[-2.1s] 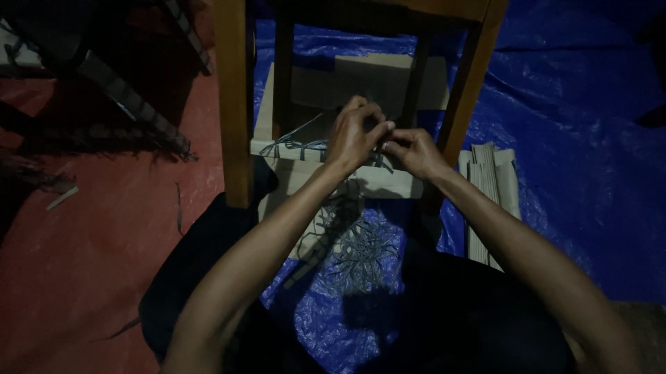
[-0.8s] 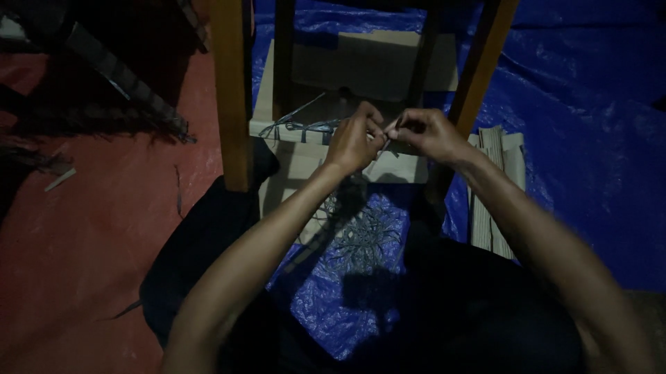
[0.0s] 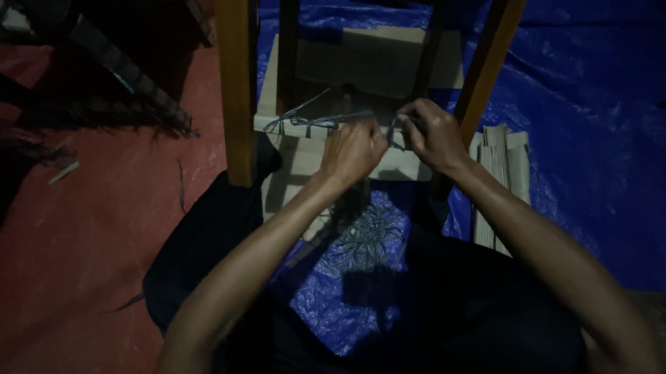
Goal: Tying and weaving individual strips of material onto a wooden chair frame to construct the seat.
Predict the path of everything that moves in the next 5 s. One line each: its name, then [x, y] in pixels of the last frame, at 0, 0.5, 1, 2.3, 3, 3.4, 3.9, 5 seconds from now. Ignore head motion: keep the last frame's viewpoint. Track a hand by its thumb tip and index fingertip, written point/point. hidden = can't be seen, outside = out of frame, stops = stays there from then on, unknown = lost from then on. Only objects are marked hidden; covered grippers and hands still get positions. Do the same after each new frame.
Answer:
left hand: [377, 139]/[372, 147] [369, 164]/[363, 174] [380, 124]/[377, 136] [390, 130]/[385, 125] [389, 127]/[388, 124] [391, 134]/[389, 128] [390, 134]/[386, 135] [380, 139]/[381, 136]
right hand: [405, 119]/[403, 115] [412, 113]/[421, 108] [391, 145]/[389, 145] [402, 126]/[412, 126] [403, 133]/[399, 132] [403, 132]/[397, 131] [402, 132]/[399, 133] [406, 127]/[407, 126]

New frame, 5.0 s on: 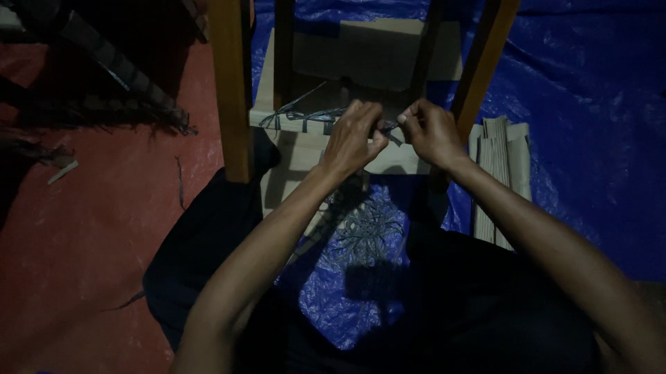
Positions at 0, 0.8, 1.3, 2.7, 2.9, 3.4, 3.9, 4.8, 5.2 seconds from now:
grey plastic twine strip: hidden hidden hidden [391, 139] [405, 131] [465, 118] [440, 128] [412, 132] [411, 134]
left hand: [376, 131]/[377, 128] [376, 135]/[376, 130] [352, 175]/[358, 166] [373, 188]/[375, 162] [404, 167]/[407, 136] [403, 164]/[408, 140] [429, 155]/[431, 170] [387, 150]/[381, 138] [398, 151]/[404, 158]
right hand: [403, 119]/[403, 118] [406, 111]/[407, 118] [413, 107]/[425, 99] [414, 106]/[407, 132] [408, 120]/[401, 140] [477, 76]/[464, 78] [456, 82]/[446, 89] [436, 124]/[437, 127] [434, 120]/[434, 119]

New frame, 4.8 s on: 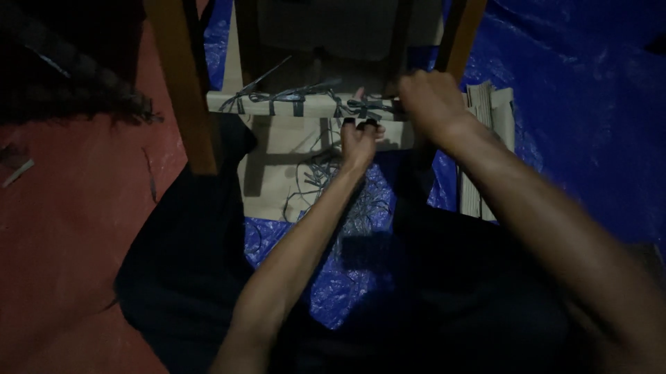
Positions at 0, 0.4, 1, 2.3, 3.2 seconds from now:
grey plastic twine strip: [396, 107] [395, 109] [407, 109] [404, 118] [412, 98]
left hand: [371, 128]/[365, 115] [382, 128]/[388, 135] [396, 126]/[393, 132] [419, 84]/[407, 91] [421, 98]/[403, 95]
right hand: [420, 97]/[421, 100] [417, 93]/[418, 92] [415, 128]/[413, 136] [375, 151]/[382, 171] [411, 87]/[410, 92]

